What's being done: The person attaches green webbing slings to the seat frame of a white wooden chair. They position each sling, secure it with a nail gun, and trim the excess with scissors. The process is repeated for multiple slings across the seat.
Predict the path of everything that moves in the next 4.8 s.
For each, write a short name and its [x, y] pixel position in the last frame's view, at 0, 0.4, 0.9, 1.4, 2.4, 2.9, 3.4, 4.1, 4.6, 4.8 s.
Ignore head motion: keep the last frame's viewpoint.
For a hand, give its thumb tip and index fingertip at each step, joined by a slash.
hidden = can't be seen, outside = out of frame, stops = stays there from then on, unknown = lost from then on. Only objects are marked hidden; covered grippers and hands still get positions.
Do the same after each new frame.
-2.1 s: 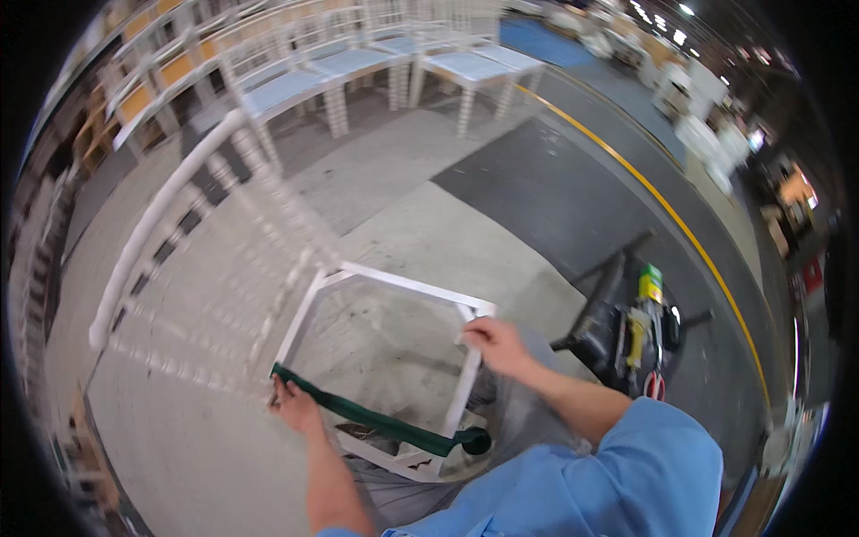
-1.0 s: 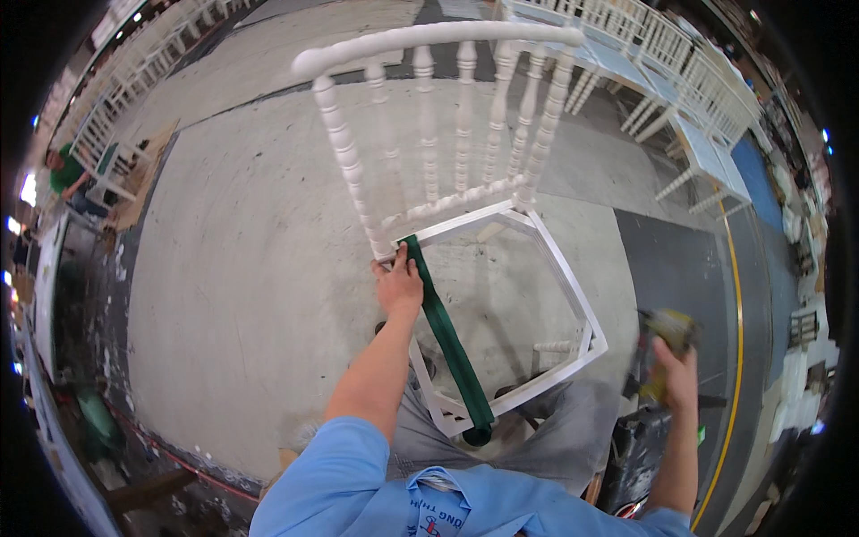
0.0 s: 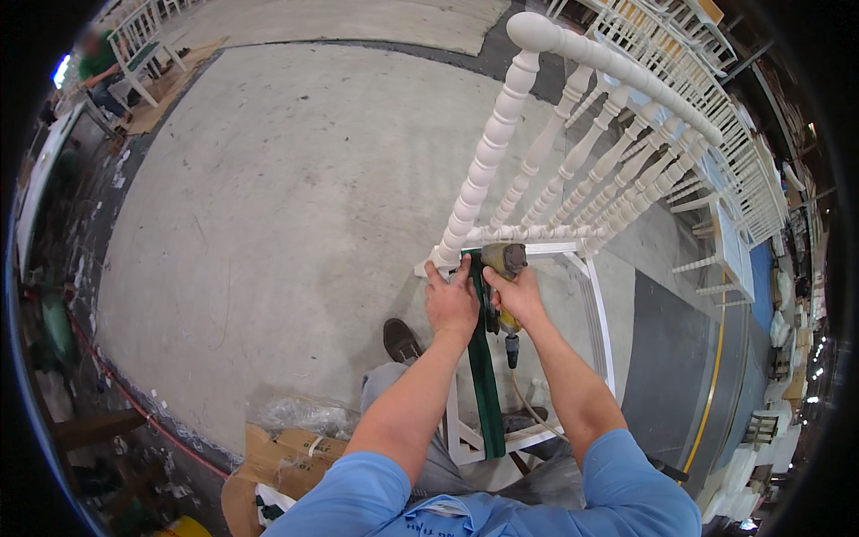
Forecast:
yellow and grey nail gun: [502, 282] [497, 283] [494, 284] [522, 290] [604, 525] [611, 516] stops
green webbing strip: [483, 360] [482, 365] [482, 367] [497, 349] [497, 349] [503, 326] [503, 322] [482, 315] [497, 312] [496, 312]
white wooden chair frame: [523, 248] [526, 250] [526, 250] [531, 249] [563, 248] [558, 223] stops
left hand: [469, 282]/[467, 257] [468, 283]/[466, 265] [464, 283]/[463, 268] [468, 282]/[467, 267] [493, 324]/[473, 296] [524, 405]/[500, 399] [503, 445]/[495, 449] [506, 412]/[510, 421] [507, 402]/[512, 410] [505, 400]/[512, 408]
right hand: [483, 269]/[488, 280] [478, 270]/[484, 281] [474, 275]/[482, 285] [503, 274]/[504, 278] [627, 508]/[616, 504] [637, 504]/[637, 502] [498, 421]/[495, 416] [470, 415]/[476, 414] [502, 399]/[491, 410] [495, 389]/[489, 399]

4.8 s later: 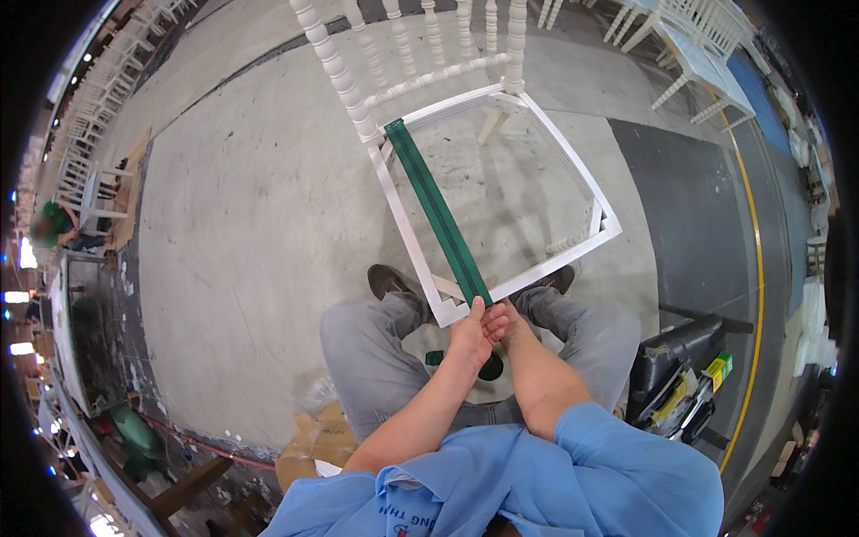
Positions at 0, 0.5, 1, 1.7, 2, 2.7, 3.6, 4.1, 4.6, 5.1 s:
yellow and grey nail gun: [671, 399] [671, 399] [671, 399] [671, 399] [671, 399] [685, 400] [524, 285] [513, 293] [574, 299] [570, 305]
green webbing strip: [439, 215] [431, 228] [412, 248] [421, 234] [426, 215] [440, 193] [453, 188] stops
left hand: [478, 294]/[492, 301] [420, 306]/[426, 310] [449, 284]/[450, 288] [463, 271]/[464, 280] [444, 259]/[448, 266] [463, 247]/[466, 251] [476, 244]/[471, 254] [477, 245]/[475, 253] [463, 287]/[462, 275] [499, 308]/[487, 303]
right hand: [479, 290]/[473, 302] [459, 287]/[459, 302] [451, 305]/[455, 319] [457, 257]/[442, 265] [493, 329]/[499, 328] [679, 392]/[687, 386] [505, 287]/[514, 281] [494, 298]/[505, 293] [551, 292]/[557, 295] [551, 298]/[556, 300]

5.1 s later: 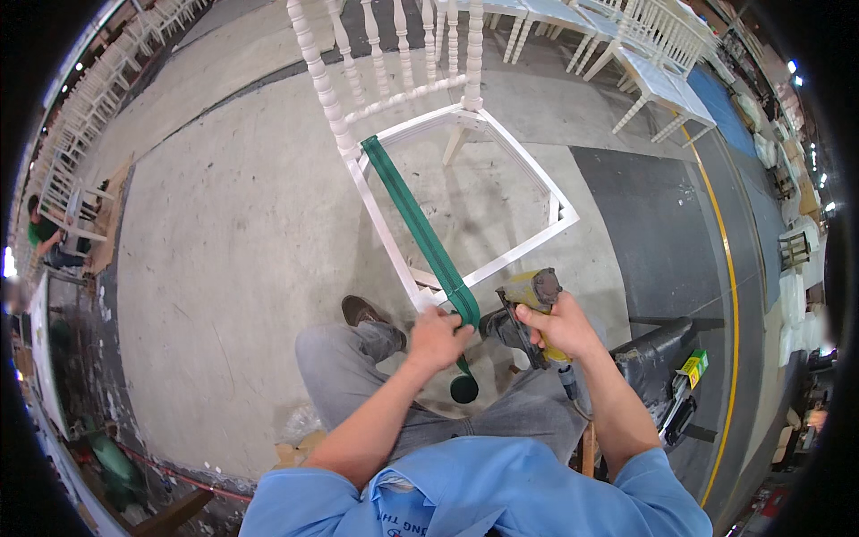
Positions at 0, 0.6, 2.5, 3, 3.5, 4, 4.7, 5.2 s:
yellow and grey nail gun: [533, 313] [492, 301] [662, 399] stops
red and white handled scissors: hidden hidden [642, 455] [654, 458] [617, 362] [494, 337] [438, 329] [637, 332]
green webbing strip: [415, 217] [403, 211] [403, 245] [403, 245] [380, 250] [383, 247] [381, 246] [363, 280]
left hand: [468, 325]/[456, 323] [431, 251]/[444, 261] [404, 275]/[410, 283] [401, 347]/[392, 342] [430, 334]/[421, 329] [400, 321]/[400, 323] [395, 314]/[388, 318] [471, 334]/[469, 310]
right hand: [515, 310]/[520, 312] [468, 298]/[480, 299] [643, 439]/[647, 445] [649, 448]/[655, 443] [591, 360]/[605, 336] [491, 351]/[493, 320] [451, 336]/[437, 321] [606, 332]/[627, 321]

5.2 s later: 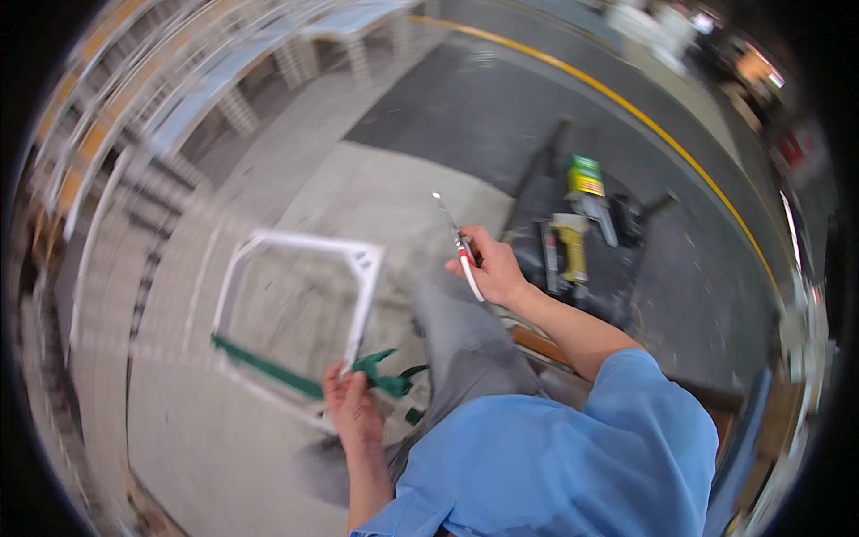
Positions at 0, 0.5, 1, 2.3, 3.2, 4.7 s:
red and white handled scissors: [462, 251] [613, 288] [610, 295] stops
green webbing strap with roll: [383, 375] [376, 349] [383, 396] [360, 370] [342, 334] [349, 300]
left hand: [358, 373]/[343, 359] [341, 343]/[345, 337] [359, 381]/[361, 374] [334, 360]/[339, 355] [293, 314]/[292, 313] [289, 281]/[274, 265]
right hand: [454, 268]/[468, 237] [610, 290]/[620, 281] [533, 250]/[533, 237] [347, 346]/[344, 343] [363, 352]/[346, 334] [287, 274]/[274, 260]

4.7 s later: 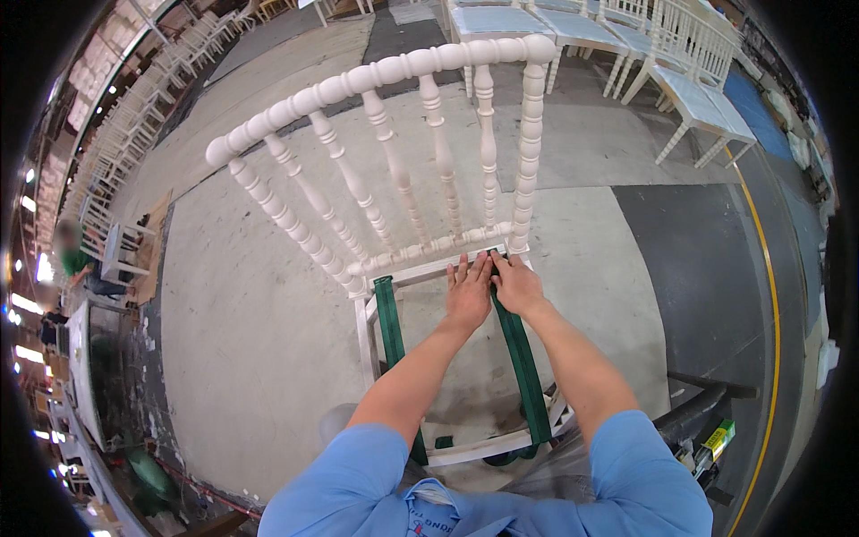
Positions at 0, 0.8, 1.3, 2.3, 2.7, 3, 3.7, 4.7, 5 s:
yellow and grey nail gun: [682, 454] [664, 468] [701, 423] [515, 268] [509, 267] [505, 267] [506, 271] [701, 410] [676, 462]
green webbing strap with roll: [519, 352] [502, 349] [522, 344] [522, 342] [521, 344] [519, 343] [524, 343] [508, 340] [488, 345]
left hand: [486, 282]/[487, 254] [478, 275]/[480, 249] [486, 278]/[488, 249] [486, 280]/[492, 252] [484, 281]/[491, 254] [479, 285]/[491, 262] [498, 295]/[500, 295] [520, 388]/[535, 394] [500, 417]/[511, 431]
right hand: [493, 277]/[492, 251] [666, 467]/[669, 473] [687, 417]/[699, 402] [496, 252]/[506, 261] [492, 253]/[501, 262] [490, 253]/[496, 263] [489, 257]/[495, 265] [699, 381]/[697, 380] [690, 434]/[681, 435]

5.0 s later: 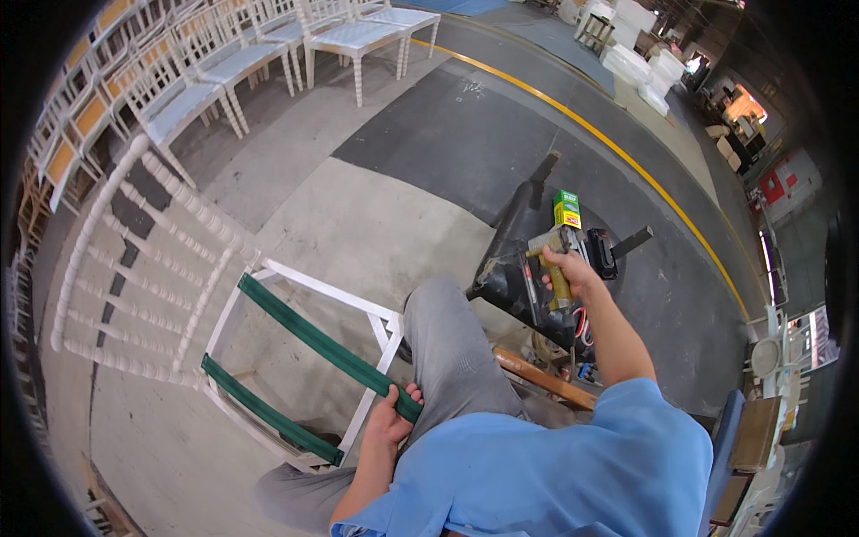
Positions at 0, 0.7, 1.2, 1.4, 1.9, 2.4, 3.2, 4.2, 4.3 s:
green webbing strap with roll: [326, 345] [305, 343] [321, 326] [322, 317] [318, 314] [311, 325] [313, 342] [310, 352] [308, 350]
left hand: [389, 382]/[409, 382] [354, 375]/[366, 365] [420, 367]/[427, 375] [393, 360]/[378, 365] [396, 350]/[374, 365] [388, 354]/[367, 368] [395, 364]/[375, 375] [369, 345]/[380, 349] [357, 347]/[367, 346]
right hand: [540, 246]/[538, 253] [541, 243]/[538, 239] [379, 355]/[383, 359] [398, 357]/[406, 351] [404, 358]/[402, 352] [398, 329]/[374, 345] [400, 331]/[383, 337] [393, 341]/[382, 348] [389, 341]/[379, 347]

